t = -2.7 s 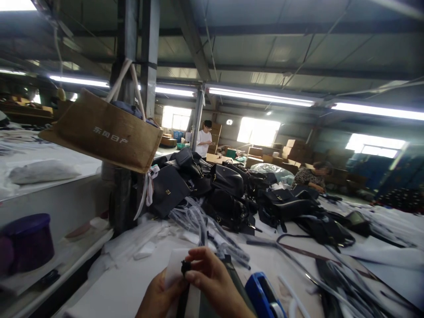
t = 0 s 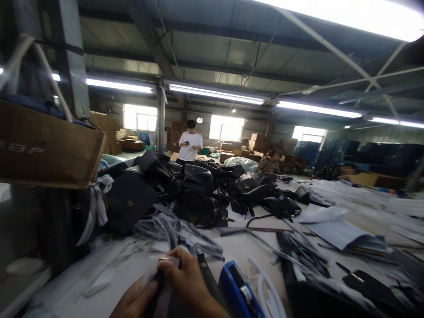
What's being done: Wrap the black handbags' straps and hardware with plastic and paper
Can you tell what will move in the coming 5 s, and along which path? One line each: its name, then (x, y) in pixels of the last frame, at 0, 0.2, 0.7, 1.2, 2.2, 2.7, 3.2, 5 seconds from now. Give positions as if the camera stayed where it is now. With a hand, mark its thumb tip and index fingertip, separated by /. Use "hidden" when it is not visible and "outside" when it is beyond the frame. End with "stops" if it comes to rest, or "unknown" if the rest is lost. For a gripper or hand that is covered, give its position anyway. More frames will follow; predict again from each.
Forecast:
black strap with gold buckle: (160, 281) (159, 288) (155, 290) (148, 288) (158, 286) hidden hidden hidden
white wrapping sheet: (154, 274) (157, 283) (156, 285) (155, 286) (156, 281) (166, 280) (175, 279) (147, 313)
left hand: (161, 275)/(167, 271) (161, 272)/(169, 259) (161, 273)/(171, 262) (155, 269)/(165, 279) (165, 289)/(174, 287) unknown
right hand: (166, 262)/(167, 264) (166, 260)/(166, 262) (164, 261)/(169, 268) (170, 267)/(163, 274) (161, 274)/(172, 266) unknown

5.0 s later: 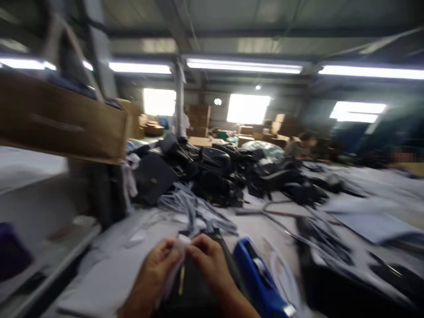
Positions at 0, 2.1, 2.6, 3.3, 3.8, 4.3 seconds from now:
white wrapping sheet: (176, 263) hidden hidden (184, 249) (184, 249) (173, 245)
right hand: (195, 250)/(196, 257) (299, 303)/(302, 316) outside (197, 248)/(193, 255) (194, 247)/(193, 238) (185, 238)/(184, 234)

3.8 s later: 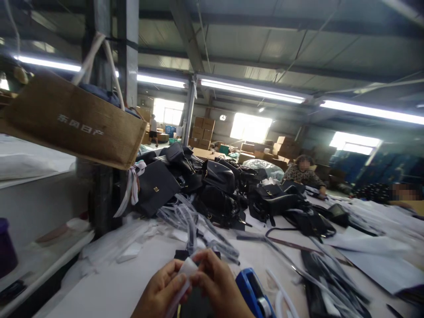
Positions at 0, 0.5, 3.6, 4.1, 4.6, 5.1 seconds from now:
white wrapping sheet: (184, 278) (170, 272) hidden hidden (174, 288) (178, 279)
left hand: (188, 272)/(192, 277) (178, 259)/(184, 264) unknown
right hand: (195, 277)/(194, 265) (185, 264)/(183, 259) outside outside unknown

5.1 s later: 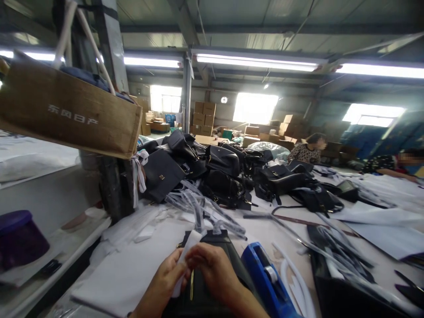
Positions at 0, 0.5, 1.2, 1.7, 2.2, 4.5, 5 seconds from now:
white wrapping sheet: (187, 254) (190, 255) (177, 264) (184, 260) (181, 258) (191, 264) (191, 264)
black strap with gold buckle: (219, 276) (219, 276) (219, 276) (219, 276) (219, 276) (231, 262) (253, 268)
white wrapping sheet: hidden hidden hidden hidden hidden outside (236, 259)
left hand: (192, 260)/(194, 257) (192, 260)/(194, 261) (182, 249)/(187, 260) (187, 256)/(185, 267) (182, 246)/(183, 247) outside/(153, 307) (233, 246)/(234, 223)
right hand: (196, 265)/(186, 264) (197, 267)/(193, 235) (187, 256)/(180, 240) (193, 255)/(189, 247) (255, 274)/(252, 273) (236, 259)/(230, 254) (256, 258)/(249, 255)

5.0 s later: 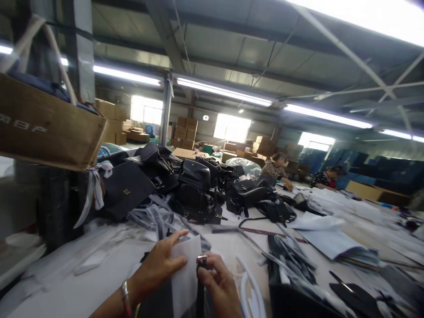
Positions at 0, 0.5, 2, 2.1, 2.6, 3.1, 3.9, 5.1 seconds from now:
black strap with gold buckle: (201, 281) (201, 278) (210, 287) (210, 287) (209, 281) (212, 280) (211, 285) hidden
white wrapping sheet: (185, 274) (185, 265) (202, 266) (203, 266) (216, 283) (217, 283) (212, 270) (221, 273)
left hand: (184, 260)/(190, 235) (183, 244)/(186, 239) (211, 274)/(213, 256) (212, 272)/(214, 256) (212, 264)/(214, 251) (215, 265)/(216, 253) unknown
right hand: (202, 269)/(199, 267) (201, 262)/(199, 262) (212, 254)/(211, 255) (213, 253)/(213, 249) (229, 260)/(219, 260) (226, 265)/(218, 258) (219, 267)/(217, 261) (232, 285)/(229, 267)

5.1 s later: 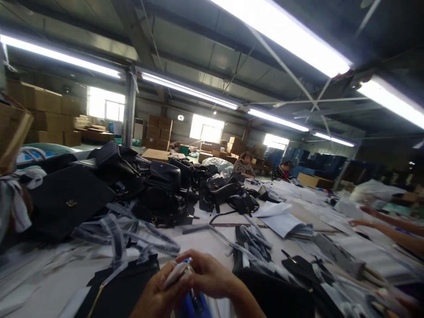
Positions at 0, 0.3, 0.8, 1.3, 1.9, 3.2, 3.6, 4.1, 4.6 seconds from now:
white wrapping sheet: (176, 274) (180, 272) (176, 280) (178, 280) (176, 277) (174, 279) (176, 276) (179, 277) (187, 281)
left hand: (188, 277)/(188, 281) (189, 274)/(187, 281) (182, 269)/(179, 280) (182, 274)/(184, 282) (178, 271)/(183, 273) (185, 278)/(185, 274) (183, 278)/(181, 289) (184, 275)/(187, 284) (188, 293)/(196, 296)
right hand: (185, 282)/(185, 265) (186, 271)/(184, 269) (186, 267)/(185, 267) (187, 270)/(187, 271) (183, 275)/(186, 256) (183, 267)/(189, 279) (188, 271)/(185, 277) (190, 264)/(186, 263) (193, 271)/(191, 269)

